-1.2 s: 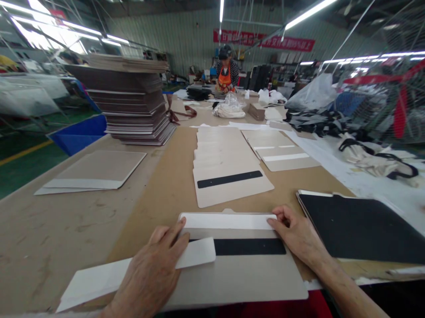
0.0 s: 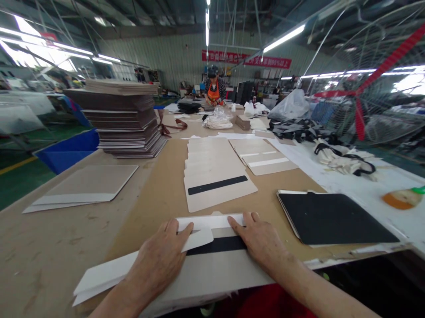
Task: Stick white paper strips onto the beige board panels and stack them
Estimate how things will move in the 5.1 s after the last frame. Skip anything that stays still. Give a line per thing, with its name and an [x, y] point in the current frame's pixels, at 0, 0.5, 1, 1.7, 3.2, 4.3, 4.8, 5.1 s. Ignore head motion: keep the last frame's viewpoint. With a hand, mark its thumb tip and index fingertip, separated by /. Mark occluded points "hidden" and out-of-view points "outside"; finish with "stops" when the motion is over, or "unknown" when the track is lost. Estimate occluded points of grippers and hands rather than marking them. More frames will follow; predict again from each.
beige board panel with black stripe: [216, 254] [216, 254] [216, 254] [216, 254] [327, 217] [307, 215] stops
beige board panel with black stripe: [218, 188] [218, 188] [218, 188] [218, 188] [218, 188] [217, 247] [208, 247] [208, 247]
white paper strip: [211, 222] [224, 229] [186, 236] [211, 232] [319, 197] [305, 199] stops
white paper strip: hidden hidden hidden hidden hidden hidden [200, 276] [216, 262]
bunch of white paper strips: [143, 261] [146, 272] [148, 273] [141, 273] [173, 238] outside outside [182, 303]
left hand: [176, 245]/[192, 225] [173, 267]/[185, 239] [179, 272]/[184, 241] [167, 269]/[177, 246] [164, 242]/[173, 235] [174, 303]/outside [210, 281]/[219, 302] [207, 313]/outside
right hand: [250, 230]/[231, 219] [276, 228]/[259, 223] [191, 229]/[174, 233] [232, 212]/[236, 220] [352, 199]/[352, 193] [251, 279]/[245, 281] [213, 287]/[204, 284] [233, 233]/[233, 233]

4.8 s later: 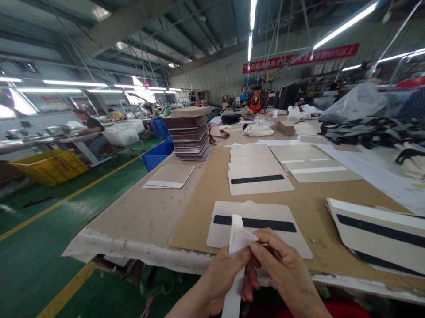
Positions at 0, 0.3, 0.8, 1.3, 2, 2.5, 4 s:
white paper strip: [244, 240] [256, 237] [288, 220] [234, 206] [229, 208] [239, 203] [250, 207]
bunch of white paper strips: [234, 269] [230, 257] [190, 245] [204, 227] [203, 227] [200, 225] [197, 224]
left hand: [252, 244]/[258, 266] [249, 268]/[250, 281] [205, 242]/[215, 243] [216, 228]/[221, 221] [213, 229]/[220, 222] [214, 228]/[220, 222] [212, 224]/[222, 215]
right hand: [254, 246]/[248, 246] [272, 217]/[271, 218] [261, 191]/[262, 195] [227, 200]/[226, 203] [226, 204]/[224, 207] [248, 205]/[242, 197] [287, 207]/[284, 206]

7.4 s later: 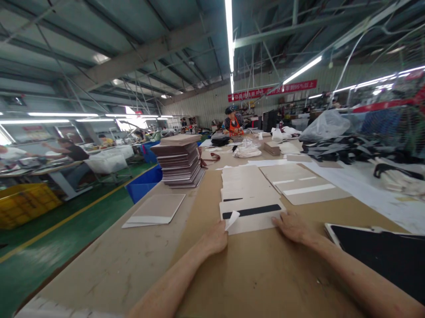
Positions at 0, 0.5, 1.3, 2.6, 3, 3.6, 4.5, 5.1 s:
beige board panel with black stripe: [252, 216] [261, 289] [257, 283] stops
white paper strip: hidden hidden hidden outside [279, 278] [238, 251] [250, 249] [247, 249]
bunch of white paper strips: [231, 221] [192, 317] outside outside outside [194, 303] [190, 302] [183, 303]
left hand: [232, 232]/[231, 229] [215, 301]/outside [259, 295]/outside outside outside [211, 297]/[219, 279] [207, 300]/[219, 278] [202, 298]/[218, 274]
right hand: [273, 217]/[279, 221] outside/[309, 292] [266, 302]/[257, 285] unknown

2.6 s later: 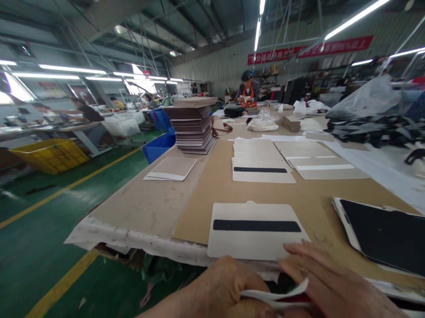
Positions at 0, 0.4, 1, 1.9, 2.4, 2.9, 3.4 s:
white paper strip: [292, 292] [278, 226] [241, 204] [253, 205] [251, 204] stops
bunch of white paper strips: [262, 299] [203, 248] [205, 235] [201, 234] [196, 234] [195, 234] [204, 221]
left hand: outside [220, 249]/[215, 255] [218, 234]/[225, 223] [215, 235]/[225, 223] [211, 233]/[224, 221] [212, 232]/[223, 220] [230, 219]/[237, 207]

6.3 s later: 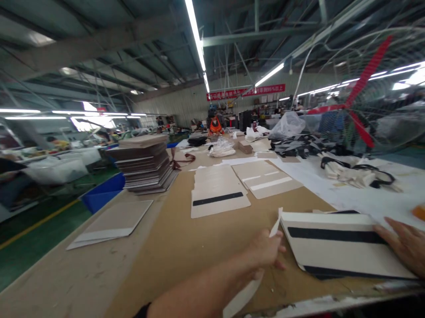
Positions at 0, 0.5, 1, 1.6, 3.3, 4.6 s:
beige board panel with black stripe: [219, 201] [219, 202] [215, 255] [206, 291] stops
bunch of white paper strips: [256, 274] [198, 207] [144, 315] outside [218, 270] [197, 259]
left hand: [278, 233]/[281, 236] [200, 215]/[197, 212] [155, 304]/[172, 294] [197, 311]/outside [167, 298]/[171, 290] [168, 295]/[170, 275]

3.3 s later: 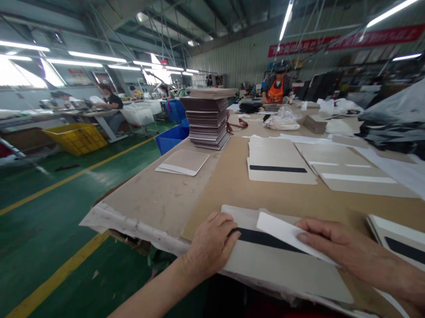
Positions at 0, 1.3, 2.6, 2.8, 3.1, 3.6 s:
bunch of white paper strips: [299, 238] [260, 216] stops
left hand: [239, 234]/[239, 229] [233, 230]/[232, 217] [231, 227]/[232, 214] [232, 228]/[231, 215] [257, 248]/[251, 211] [243, 250]/[235, 217]
right hand: [297, 235]/[298, 243] [248, 211]/[248, 211] [303, 218]/[308, 223] [304, 219]/[309, 222] [304, 228]/[279, 212] [324, 239]/[298, 220]

